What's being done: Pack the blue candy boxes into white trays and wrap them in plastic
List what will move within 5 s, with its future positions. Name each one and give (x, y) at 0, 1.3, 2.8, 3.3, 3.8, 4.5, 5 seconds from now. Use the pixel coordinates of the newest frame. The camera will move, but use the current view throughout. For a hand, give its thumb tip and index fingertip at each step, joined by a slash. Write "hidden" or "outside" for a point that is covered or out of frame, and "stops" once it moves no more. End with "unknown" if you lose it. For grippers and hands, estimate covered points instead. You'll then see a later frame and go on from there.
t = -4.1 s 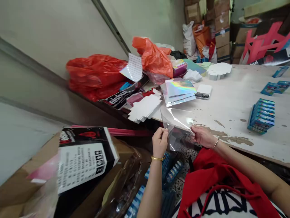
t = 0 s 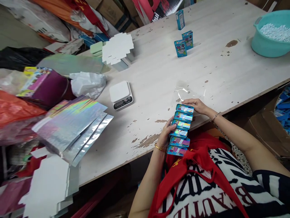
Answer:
clear plastic bag: (189, 96) (190, 98) (185, 95) (182, 96) (180, 95) (177, 95) (174, 97)
left hand: (177, 126)/(177, 117) (177, 111)/(175, 102) unknown
right hand: (185, 106)/(182, 106) (198, 112)/(193, 105) (194, 111)/(189, 104) (190, 112)/(187, 112) (188, 106)/(189, 109) (188, 114)/(189, 116) (188, 110)/(190, 116)

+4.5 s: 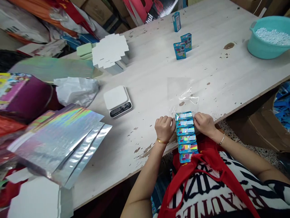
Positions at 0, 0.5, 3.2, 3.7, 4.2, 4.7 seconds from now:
clear plastic bag: (182, 98) (178, 101) (204, 139) (195, 134) (195, 123) (200, 120)
tray of blue candy boxes: (186, 137) (186, 137) (200, 141) (190, 130) (193, 123) (199, 117)
right hand: (195, 117)/(195, 119) (194, 113)/(195, 118) (202, 147)/(207, 152) (209, 122)/(208, 124) (210, 119)/(214, 123) (216, 109)/(221, 112)

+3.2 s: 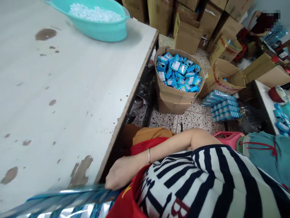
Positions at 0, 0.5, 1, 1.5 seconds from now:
clear plastic bag: (63, 203) outside hidden hidden
tray of blue candy boxes: (68, 208) outside outside hidden
right hand: (108, 187)/(121, 184) (80, 157)/(92, 155) (22, 177)/(66, 162) (12, 152)/(64, 137)

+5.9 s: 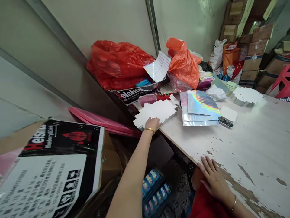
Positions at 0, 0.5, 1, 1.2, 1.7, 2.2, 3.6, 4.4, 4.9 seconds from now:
white and teal foldable cardboard tray: (155, 112) (157, 112) (156, 112) (154, 111) (152, 112) (155, 93) outside outside outside
left hand: (163, 123)/(160, 122) (160, 122)/(158, 122) (159, 121)/(159, 122) (155, 118)/(157, 116) (153, 117)/(155, 117) (148, 108)/(148, 109) outside outside outside
right hand: (206, 175)/(198, 163) (205, 179)/(199, 163) (205, 180)/(200, 163) (205, 180)/(200, 163) (205, 178)/(199, 163) (201, 180)/(199, 162) outside outside outside

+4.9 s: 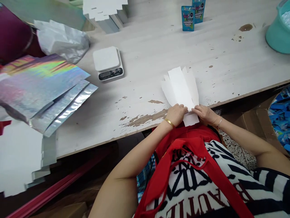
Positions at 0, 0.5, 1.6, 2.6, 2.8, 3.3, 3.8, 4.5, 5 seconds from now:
white and teal foldable cardboard tray: (181, 94) (180, 92) (176, 90) (174, 90) (173, 90) (180, 106) (181, 107) (180, 107) (181, 104)
left hand: (186, 111)/(185, 112) (188, 124)/(187, 115) (185, 120)/(177, 105) (180, 112)/(181, 113) (183, 115)/(182, 115) (176, 89)/(177, 91) (176, 95)/(175, 96) (175, 96)/(177, 97) (179, 104)/(180, 96)
right hand: (196, 112)/(190, 111) (196, 114)/(188, 111) (189, 112)/(182, 107) (187, 103)/(189, 89) (188, 102)/(188, 88) (198, 102)/(186, 98) (194, 99)/(192, 99) (192, 97)/(189, 98) (191, 91)/(187, 92)

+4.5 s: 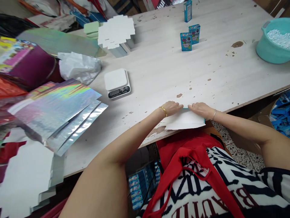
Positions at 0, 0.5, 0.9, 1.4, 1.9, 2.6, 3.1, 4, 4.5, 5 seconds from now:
white and teal foldable cardboard tray: (184, 119) (184, 116) (182, 113) (182, 113) (184, 112) (183, 113) (188, 114) (188, 112) (187, 112) (186, 114)
left hand: (178, 109)/(179, 110) (182, 116)/(182, 108) (182, 113)/(183, 113) (185, 121)/(182, 121) (185, 119)/(182, 120) (166, 120)/(174, 117) (178, 128)/(185, 127) (183, 134)/(193, 133) (183, 129)/(182, 131) (184, 122)/(184, 127)
right hand: (193, 109)/(191, 109) (193, 103)/(189, 104) (189, 112)/(185, 102) (196, 115)/(195, 116) (193, 118)/(196, 116) (186, 132)/(182, 125) (195, 135)/(195, 128) (195, 128)/(196, 127) (194, 125)/(193, 127) (191, 133)/(186, 125)

